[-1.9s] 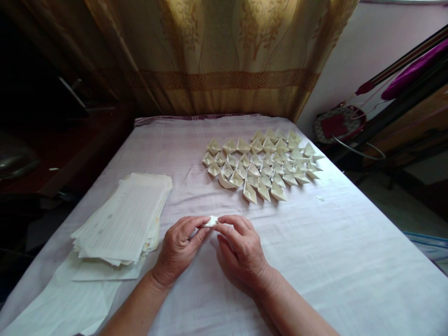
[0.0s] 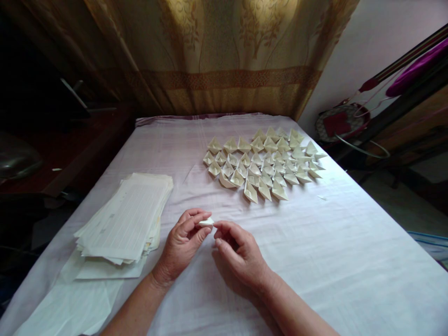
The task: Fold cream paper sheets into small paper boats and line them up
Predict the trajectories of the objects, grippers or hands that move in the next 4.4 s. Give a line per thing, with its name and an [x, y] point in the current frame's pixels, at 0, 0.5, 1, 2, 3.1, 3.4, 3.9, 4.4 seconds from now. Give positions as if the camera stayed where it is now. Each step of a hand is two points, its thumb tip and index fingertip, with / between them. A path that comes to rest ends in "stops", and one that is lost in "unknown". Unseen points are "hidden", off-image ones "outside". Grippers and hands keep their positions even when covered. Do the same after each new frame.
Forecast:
cream folded paper boat: [206, 222] [204, 221] [204, 223] [211, 232] stops
left hand: [207, 228]/[211, 217] [205, 225]/[208, 218] [209, 229]/[210, 218] [212, 233]/[212, 235] [201, 229]/[204, 229] [202, 228]/[207, 226] [194, 236]/[210, 227] [196, 241]/[212, 229]
right hand: [220, 242]/[212, 231] [215, 249]/[208, 230] [215, 247]/[208, 230] [218, 235]/[217, 244] [226, 228]/[224, 229] [225, 226]/[224, 232] [214, 235]/[209, 230] [224, 246]/[212, 235]

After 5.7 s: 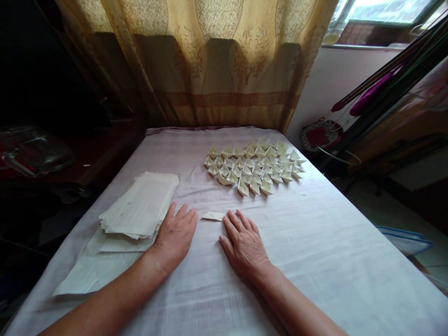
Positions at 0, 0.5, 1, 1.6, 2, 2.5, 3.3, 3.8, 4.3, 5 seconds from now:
left hand: [188, 224]/[201, 217] [202, 227]/[216, 218] [211, 218]/[215, 214] [210, 212]/[210, 211] [213, 215]/[213, 213] [212, 213]/[211, 207] [215, 215]/[216, 214] stops
right hand: [222, 236]/[222, 218] [223, 233]/[223, 216] [230, 224]/[227, 213] [226, 213]/[223, 215] [221, 219]/[217, 213] [213, 220]/[207, 217] [215, 220]/[210, 217] [215, 220]/[210, 216] stops

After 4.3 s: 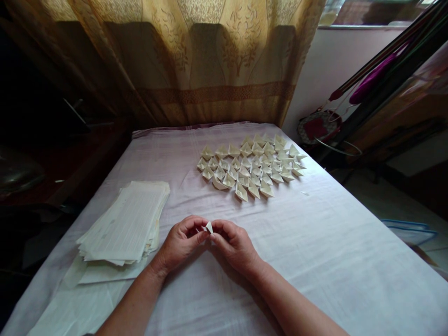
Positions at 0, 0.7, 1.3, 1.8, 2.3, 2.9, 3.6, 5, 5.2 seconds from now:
cream folded paper boat: [209, 228] [210, 230] [217, 236] [213, 246] [208, 239] [204, 239] [203, 238] [207, 252] [206, 260]
left hand: [211, 232]/[209, 228] [208, 230]/[209, 226] [209, 232]/[212, 232] [207, 238]/[214, 240] [206, 246]/[205, 249] [203, 238]/[201, 241] [198, 237]/[201, 236] [201, 247]/[203, 252] [200, 251]/[203, 256]
right hand: [212, 235]/[206, 229] [214, 234]/[209, 228] [216, 235]/[213, 232] [219, 240]/[210, 241] [214, 239]/[212, 245] [208, 243]/[205, 246] [207, 244]/[203, 246] [210, 246]/[201, 244] [215, 251]/[201, 249]

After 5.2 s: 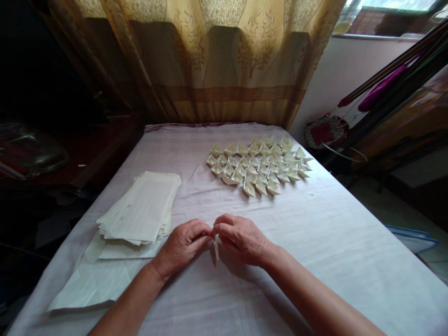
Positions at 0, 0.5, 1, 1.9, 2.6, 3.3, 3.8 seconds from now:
cream folded paper boat: [216, 245] [215, 249] [213, 230] [213, 226] [211, 226] [211, 231] [212, 231]
left hand: [211, 237]/[213, 242] [211, 240]/[211, 245] [215, 224]/[208, 234] [219, 219]/[211, 225] [213, 224]/[213, 223] [213, 227]/[210, 226] [206, 230]/[209, 225]
right hand: [224, 238]/[211, 236] [224, 245]/[214, 244] [215, 229]/[217, 232] [213, 232]/[215, 228] [213, 228]/[214, 231] [216, 232]/[211, 231] [218, 230]/[213, 227]

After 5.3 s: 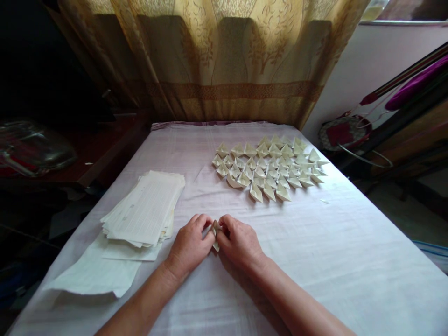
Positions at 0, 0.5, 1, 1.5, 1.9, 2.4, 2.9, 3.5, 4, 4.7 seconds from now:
cream folded paper boat: [216, 234] [216, 233] [217, 233] [219, 235] [218, 235] [220, 232] [306, 186] [317, 182] stops
left hand: [208, 232]/[212, 229] [211, 225]/[212, 215] [213, 220]/[215, 219] [215, 223]/[213, 224] [212, 223]/[214, 223] [213, 222]/[215, 220] [212, 223]/[213, 219] [212, 224]/[213, 221] stops
right hand: [220, 230]/[218, 231] [224, 236]/[223, 233] [223, 242]/[219, 238] [223, 241]/[223, 240] [223, 243]/[223, 249] [228, 239]/[224, 242] [312, 197]/[308, 195] [324, 190]/[320, 189] [324, 190]/[322, 184] [324, 190]/[324, 183]

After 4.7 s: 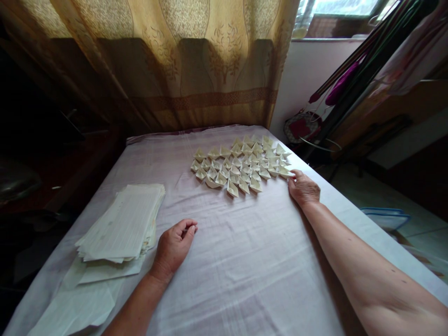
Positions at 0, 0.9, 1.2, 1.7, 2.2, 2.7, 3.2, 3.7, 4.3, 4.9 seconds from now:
flat cream paper sheet: [126, 220] [126, 220] [126, 220] [126, 220] [126, 220] [126, 220] [126, 220] [126, 220] [126, 220] [119, 229]
left hand: [194, 227]/[196, 225] [146, 221]/[139, 214] [147, 224]/[142, 218] [145, 227]/[142, 219] [136, 225]/[137, 225] [129, 222]/[132, 226] [134, 223]/[135, 223] [127, 225]/[134, 221] [82, 225]/[89, 219] [96, 223]/[102, 218]
right hand: [290, 178]/[290, 172] [255, 195]/[251, 190] [256, 197]/[252, 195] [256, 197]/[251, 197] [255, 198]/[251, 197] [253, 200]/[249, 198] [253, 200]/[249, 198] [212, 218]/[206, 216] [141, 250]/[141, 249] [150, 244]/[149, 245]

